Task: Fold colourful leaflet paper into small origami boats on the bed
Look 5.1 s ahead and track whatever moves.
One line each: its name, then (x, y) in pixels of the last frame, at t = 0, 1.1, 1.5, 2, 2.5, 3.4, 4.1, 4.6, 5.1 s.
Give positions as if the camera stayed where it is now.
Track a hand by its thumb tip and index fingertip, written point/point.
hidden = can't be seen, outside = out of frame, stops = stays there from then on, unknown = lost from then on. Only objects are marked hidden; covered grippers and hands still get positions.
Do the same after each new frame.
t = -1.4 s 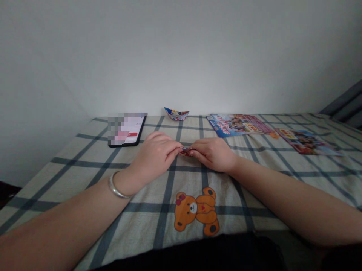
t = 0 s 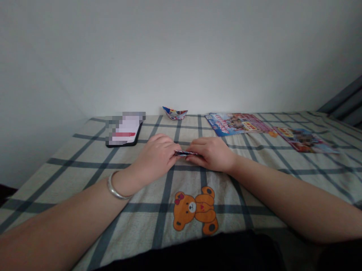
left hand: (179, 154)/(176, 156) (181, 153)/(180, 152) (181, 155)/(181, 154) (182, 157)/(182, 156) (182, 161)/(183, 157) stops
right hand: (186, 159)/(188, 156) (189, 150)/(184, 147) (188, 154)/(188, 152) (190, 155)/(190, 154) (192, 155)/(191, 154) (189, 158)/(187, 155) (188, 159)/(185, 156) (188, 160)/(186, 158) (188, 160)/(187, 160)

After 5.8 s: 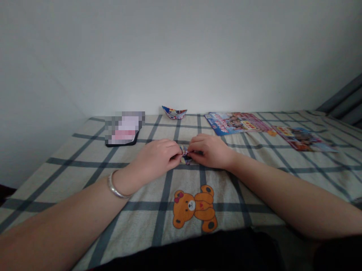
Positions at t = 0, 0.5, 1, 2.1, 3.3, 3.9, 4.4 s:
left hand: (181, 155)/(178, 157) (183, 157)/(177, 161) (183, 156)/(178, 159) (182, 155)/(179, 156) (184, 160)/(182, 159) (182, 154)/(183, 146) (182, 157)/(179, 157)

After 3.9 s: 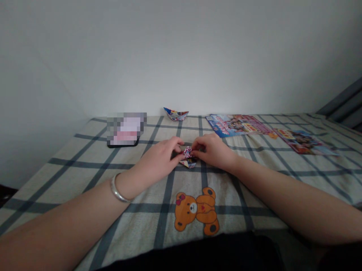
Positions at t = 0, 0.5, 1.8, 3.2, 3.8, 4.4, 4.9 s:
left hand: (183, 155)/(184, 147) (183, 158)/(180, 159) (182, 160)/(179, 164) (184, 154)/(186, 151) (183, 155)/(184, 155) (183, 157)/(186, 152) (183, 158)/(186, 151)
right hand: (191, 153)/(192, 153) (192, 158)/(193, 158) (193, 154)/(195, 155) (191, 152)/(190, 153) (190, 153)/(191, 153) (193, 158)/(186, 162) (196, 156)/(191, 158)

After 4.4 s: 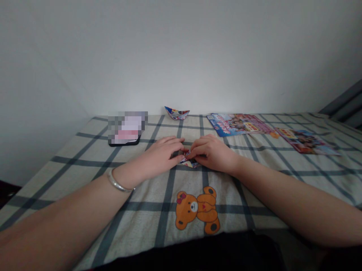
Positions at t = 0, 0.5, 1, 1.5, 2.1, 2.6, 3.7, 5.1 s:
left hand: (184, 156)/(186, 151) (184, 158)/(187, 151) (183, 157)/(186, 150) (183, 157)/(186, 149) (183, 157)/(184, 149) (183, 150)/(182, 149) (183, 161)/(184, 161) (185, 159)/(182, 162)
right hand: (194, 157)/(187, 161) (197, 155)/(192, 157) (204, 153)/(197, 156) (202, 155)/(198, 156) (193, 155)/(195, 153) (192, 162)/(191, 157) (191, 171)/(188, 163) (191, 161)/(194, 159)

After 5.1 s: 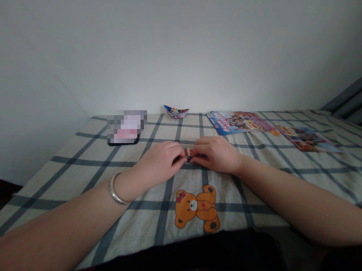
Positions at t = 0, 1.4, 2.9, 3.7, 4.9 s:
colourful folded leaflet paper: (189, 154) (189, 152) (188, 148) (187, 149) (185, 146)
left hand: (185, 158)/(181, 161) (186, 158)/(188, 154) (183, 152)/(185, 150) (183, 152)/(177, 153) (187, 149)/(185, 143)
right hand: (190, 160)/(194, 158) (189, 160)/(188, 152) (192, 150)/(194, 150) (190, 155)/(191, 151) (189, 150)/(184, 146)

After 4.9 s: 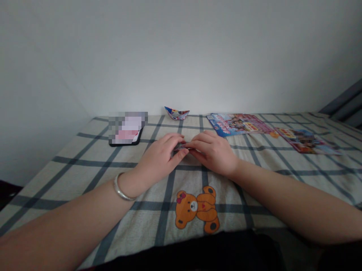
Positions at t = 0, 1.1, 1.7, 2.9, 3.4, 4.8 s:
left hand: (187, 150)/(185, 144) (179, 148)/(180, 150) (179, 152)/(185, 141) (178, 149)/(184, 137) (176, 147)/(183, 137) (172, 144)/(182, 139)
right hand: (190, 152)/(185, 147) (191, 149)/(189, 148) (193, 148)/(190, 149) (199, 148)/(192, 142) (202, 146)/(192, 141) (204, 146)/(194, 140)

